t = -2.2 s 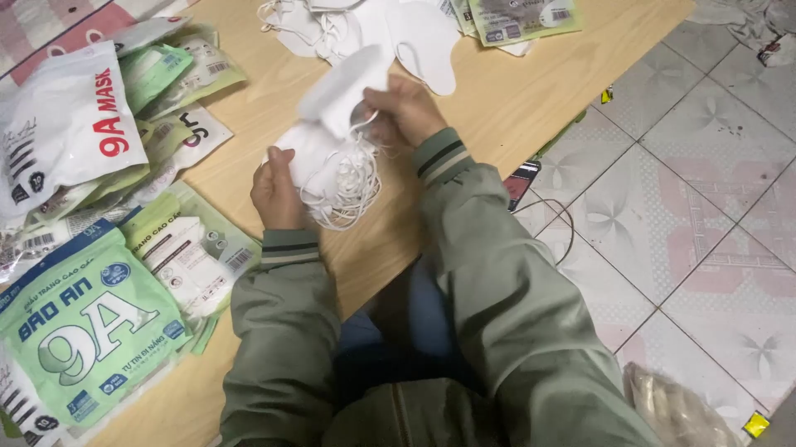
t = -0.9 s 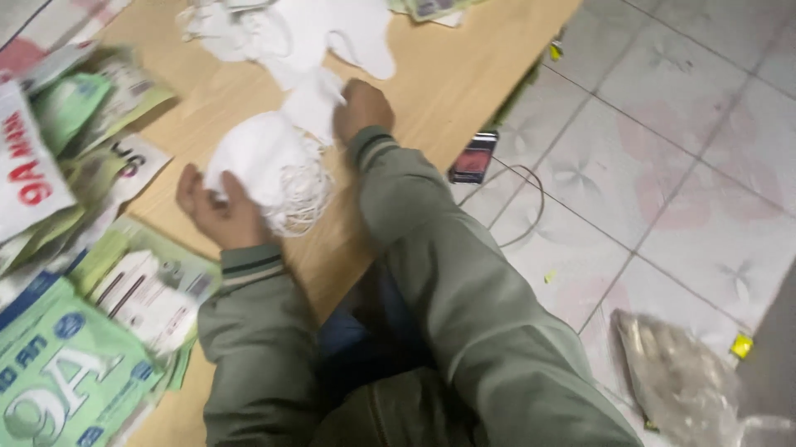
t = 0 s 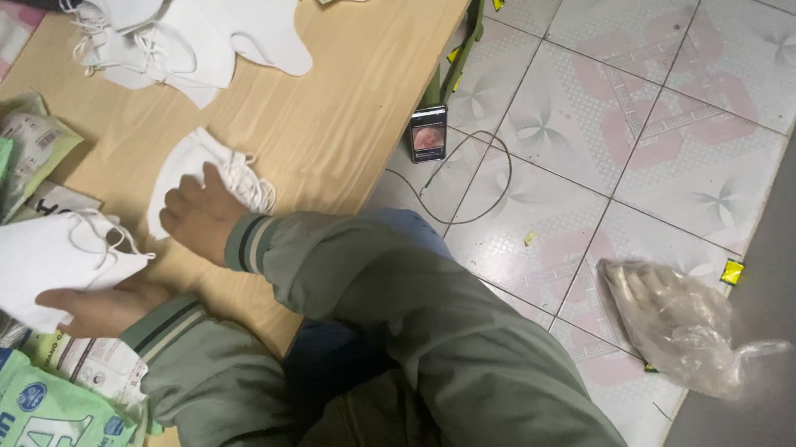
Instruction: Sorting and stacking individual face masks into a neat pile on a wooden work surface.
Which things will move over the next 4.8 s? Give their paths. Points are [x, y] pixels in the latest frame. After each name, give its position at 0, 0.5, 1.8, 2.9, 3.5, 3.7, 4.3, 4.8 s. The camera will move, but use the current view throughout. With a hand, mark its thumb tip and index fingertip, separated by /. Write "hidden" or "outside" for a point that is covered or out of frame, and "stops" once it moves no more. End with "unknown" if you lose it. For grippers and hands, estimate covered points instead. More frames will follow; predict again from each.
thick stack of white face masks: [205, 174] [234, 82] [242, 85] stops
small stack of white face masks: [68, 263] [203, 206] [195, 217] [204, 206] [203, 207] [199, 210] [201, 208] [195, 227]
white folded face mask: hidden hidden hidden [201, 112] [172, 81] [146, 113] hidden hidden
left hand: [38, 304]/[61, 323] [172, 211]/[170, 214] [166, 222]/[122, 210] [173, 216]/[167, 204] [165, 216]/[165, 207] [133, 208]/[162, 204] [157, 223]/[155, 214] [130, 215]/[160, 209]
right hand: [194, 219]/[177, 214] [197, 132]/[214, 91] [218, 135]/[203, 130] [246, 122]/[225, 116] [184, 91]/[189, 92] [156, 121]/[166, 119] [222, 144]/[214, 133] [185, 182]/[170, 180]

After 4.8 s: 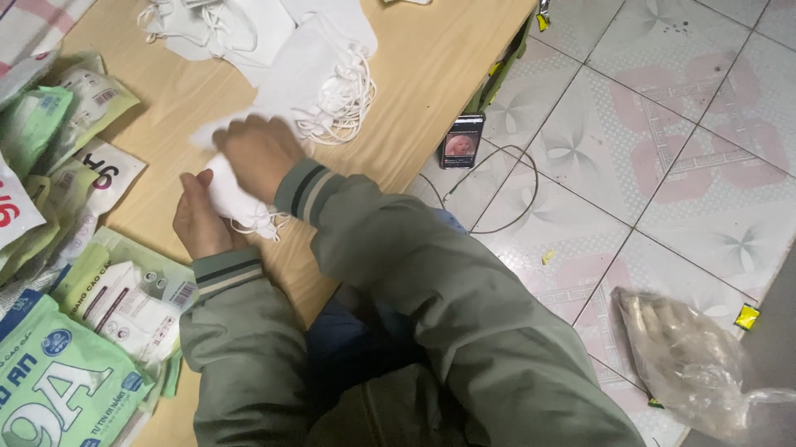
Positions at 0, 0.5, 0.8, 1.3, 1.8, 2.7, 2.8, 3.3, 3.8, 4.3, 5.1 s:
small stack of white face masks: [243, 199] [247, 184] [252, 184] [232, 193] [249, 183] [256, 182] [257, 182] [242, 189] [253, 180] [248, 177] [244, 179]
left hand: [187, 179]/[213, 177] [218, 194]/[171, 171] [222, 191]/[203, 171] [169, 176]/[211, 186] [215, 189]/[169, 169] [224, 188]/[221, 173] [224, 187]/[220, 174] [185, 174]/[222, 170] [217, 179]/[222, 175] [210, 177]/[207, 164] [215, 181]/[211, 174]
right hand: [240, 155]/[226, 151] [291, 114]/[277, 108] [324, 111]/[303, 105] [238, 174]/[235, 182] [308, 109]/[290, 101] [328, 109]/[310, 100] [325, 108]/[308, 97] [236, 181]/[226, 178] [316, 109]/[299, 105] [325, 111]/[309, 110] [267, 138]/[249, 127]

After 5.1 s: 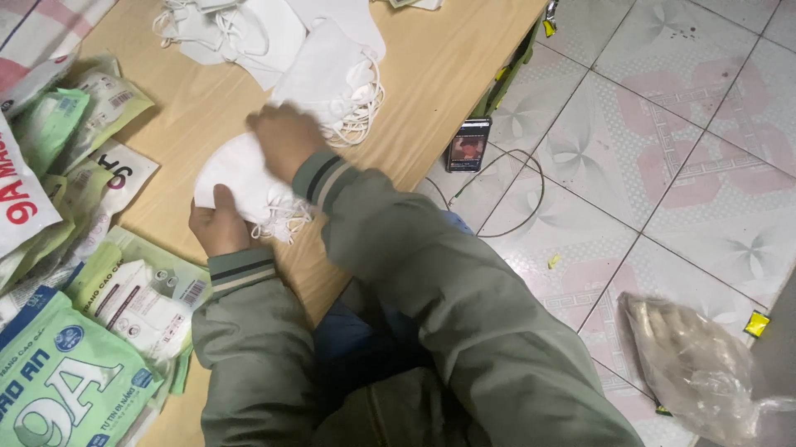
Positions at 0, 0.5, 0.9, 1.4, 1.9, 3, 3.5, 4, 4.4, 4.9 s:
small stack of white face masks: [249, 184] [253, 184] [239, 186] [256, 209] [261, 180] [258, 185] [231, 188] [246, 190] [254, 189] [257, 192]
white folded face mask: hidden hidden [221, 167] [188, 173] [143, 184] hidden hidden hidden hidden hidden
left hand: [220, 186]/[217, 178] [214, 184]/[195, 178] [206, 184]/[200, 173] [161, 200]/[171, 186] [169, 205]/[162, 186] [233, 192]/[183, 175] [163, 183]/[206, 172] [213, 195]/[208, 187] [223, 196]/[220, 181] [227, 197]/[223, 182]
right hand: [272, 143]/[254, 132] [342, 112]/[323, 106] [249, 134]/[236, 128] [230, 169]/[228, 161] [278, 210]/[245, 185] [333, 97]/[315, 100] [233, 178]/[223, 171] [280, 120]/[267, 123] [325, 118]/[302, 106] [303, 125]/[288, 123]

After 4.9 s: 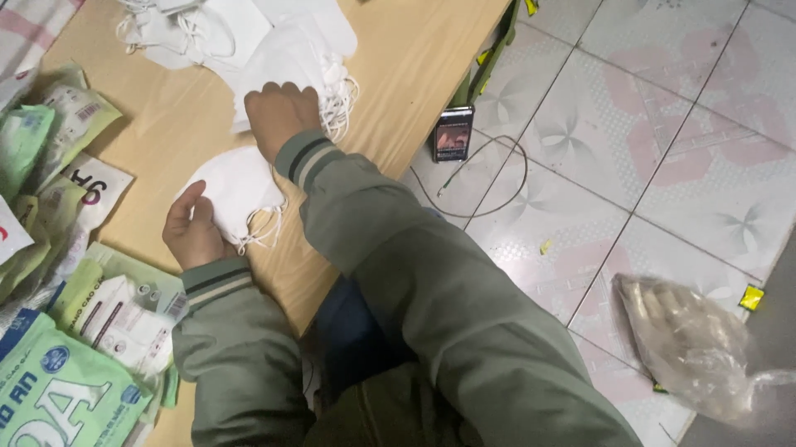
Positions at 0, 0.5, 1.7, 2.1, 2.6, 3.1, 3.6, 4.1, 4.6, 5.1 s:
white folded face mask: hidden hidden hidden hidden [209, 111] [214, 175] hidden hidden hidden hidden
left hand: [205, 201]/[201, 186] [201, 201]/[199, 188] [199, 194]/[144, 176] [204, 197]/[200, 183] [186, 190]/[202, 183] [192, 201]/[199, 197] [209, 193]/[149, 175] [172, 187]/[206, 187] [199, 193]/[200, 188] [215, 193]/[209, 179]
right hand: [277, 123]/[263, 122] [254, 125]/[238, 112] [283, 118]/[267, 114] [282, 114]/[269, 118] [236, 135]/[215, 127] [199, 209]/[209, 190] [293, 114]/[274, 112] [229, 152]/[218, 152] [215, 155]/[219, 144] [295, 116]/[276, 115]

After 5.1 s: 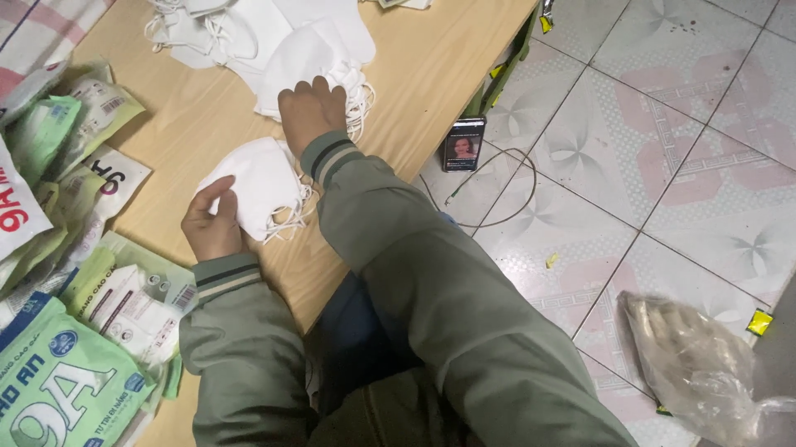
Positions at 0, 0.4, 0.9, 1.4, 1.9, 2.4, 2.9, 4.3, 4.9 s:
left hand: [230, 193]/[225, 179] [227, 194]/[226, 182] [224, 193]/[226, 183] [208, 186]/[219, 180] [194, 187]/[186, 181] [205, 193]/[209, 194] [210, 192]/[215, 191] [206, 196]/[208, 195] [179, 181]/[214, 181]
right hand: [311, 122]/[293, 120] [319, 110]/[296, 105] [287, 102]/[279, 100] [241, 183]/[240, 190] [310, 112]/[296, 111] [314, 119]/[290, 107] [290, 95]/[297, 84] [304, 114]/[293, 105] [249, 150]/[238, 146]

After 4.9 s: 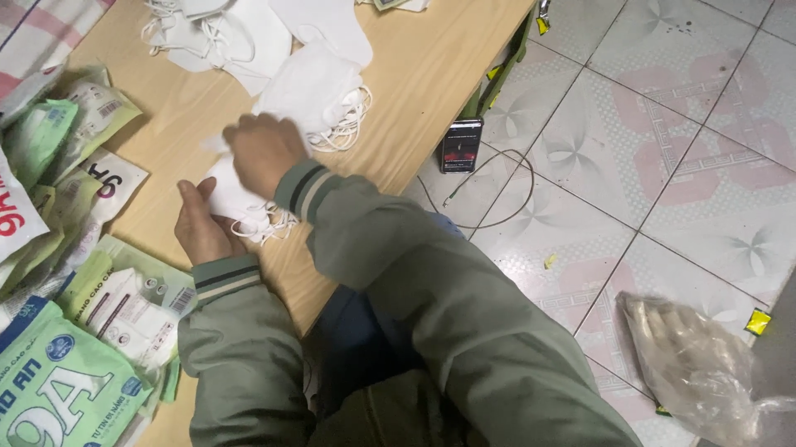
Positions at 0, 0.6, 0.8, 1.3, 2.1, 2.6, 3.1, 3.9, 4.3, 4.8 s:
small stack of white face masks: [245, 199] [254, 184] [255, 184] [254, 191] [251, 184] [245, 188] [249, 209] [257, 188] [244, 204] [386, 193]
white folded face mask: hidden hidden hidden hidden hidden [253, 126] [246, 207] hidden hidden hidden
left hand: [180, 184]/[215, 184] [200, 187]/[217, 208] [210, 184]/[207, 199] [203, 184]/[223, 185] [207, 189]/[218, 185] [187, 194]/[175, 184] [215, 187]/[217, 172] [228, 196]/[216, 179] [171, 187]/[220, 179] [349, 193]/[348, 184]
right hand: [250, 154]/[238, 149] [312, 120]/[292, 102] [319, 117]/[302, 113] [253, 129]/[247, 108] [311, 118]/[303, 82] [264, 116]/[256, 118] [224, 188]/[219, 176] [311, 127]/[296, 117] [232, 165]/[220, 158] [237, 279]/[251, 270]

